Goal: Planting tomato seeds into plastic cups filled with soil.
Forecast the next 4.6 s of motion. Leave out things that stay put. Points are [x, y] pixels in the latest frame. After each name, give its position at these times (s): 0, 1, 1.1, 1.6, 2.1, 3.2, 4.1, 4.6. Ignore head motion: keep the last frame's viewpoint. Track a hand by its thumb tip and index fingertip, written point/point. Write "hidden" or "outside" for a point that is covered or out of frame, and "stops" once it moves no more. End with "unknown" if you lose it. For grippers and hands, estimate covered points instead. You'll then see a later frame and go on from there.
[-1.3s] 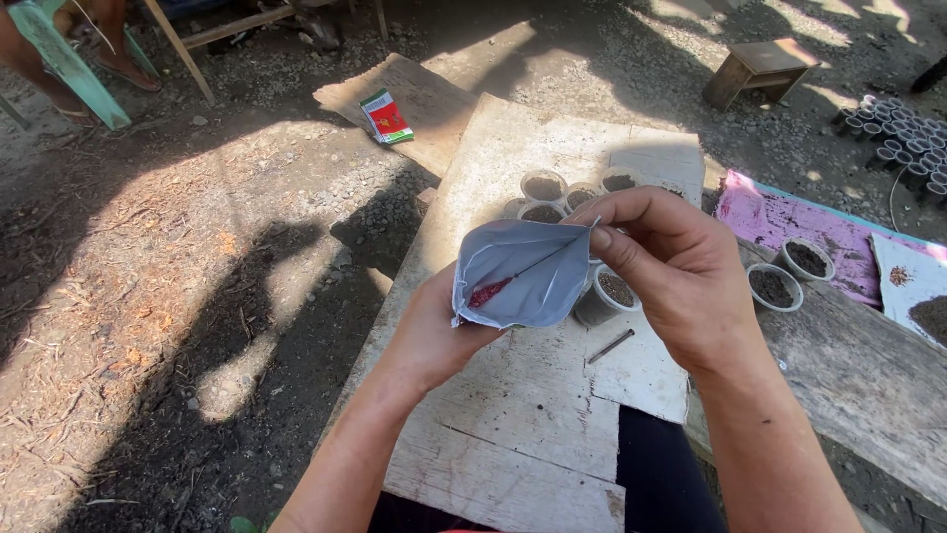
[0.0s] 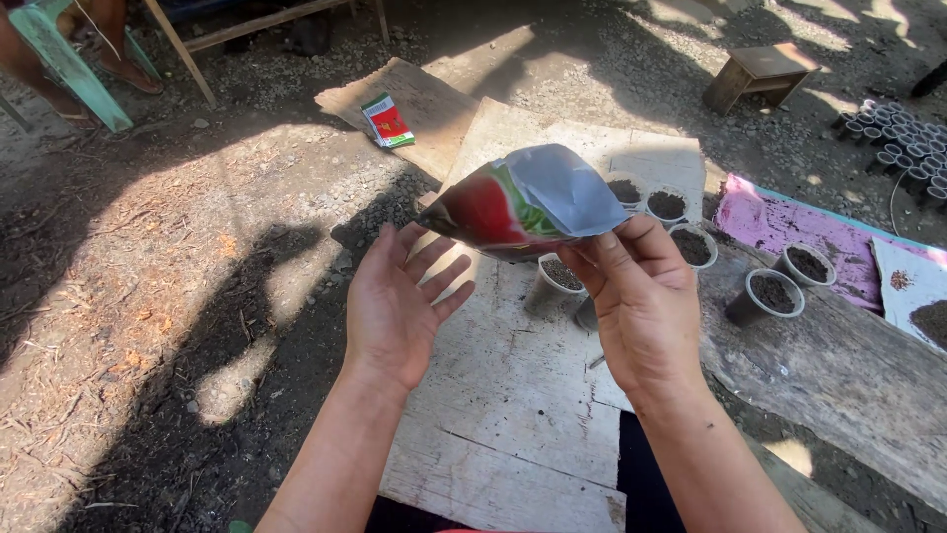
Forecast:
Round Tomato seed packet: [525, 204] [475, 229] [475, 231] [490, 217] [483, 255] [496, 284] [550, 217] [532, 221]
left hand: [385, 228]/[428, 228] [378, 211]/[482, 206] [386, 216]/[480, 206] [423, 217]/[517, 209] [464, 248]/[500, 234] [462, 271]/[489, 253] [504, 261]/[483, 216] [478, 244]/[479, 223]
right hand: [607, 231]/[601, 222] [554, 248]/[551, 227] [551, 246]/[546, 227] [576, 217]/[575, 201] [591, 194]/[581, 147] [555, 249]/[532, 190] [606, 220]/[604, 215] [629, 206]/[613, 222]

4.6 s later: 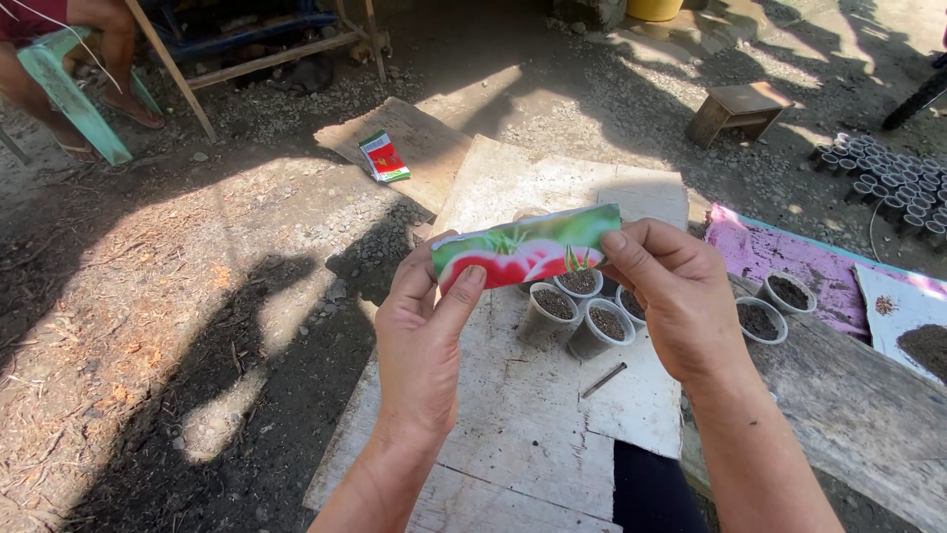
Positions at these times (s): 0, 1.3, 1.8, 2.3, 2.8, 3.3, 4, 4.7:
Round Tomato seed packet: [525, 252] [531, 328] [537, 363] [531, 397] [519, 417] [529, 412] stops
clear plastic cup of soil: [547, 315] [547, 315] [547, 315] [547, 315] [547, 315] [546, 315] [632, 267] [853, 297]
left hand: [474, 274]/[475, 254] [500, 300]/[502, 289] [484, 301]/[489, 301] [506, 347]/[503, 341] [500, 356]/[501, 337] [539, 349]/[524, 277] [594, 346]/[569, 271] [607, 359]/[591, 303]
right hand: [617, 237]/[603, 252] [558, 306]/[554, 279] [563, 292]/[560, 298] [548, 339]/[548, 336] [565, 359]/[560, 353] [554, 333]/[554, 317] [647, 286]/[651, 273] [840, 316]/[847, 315]

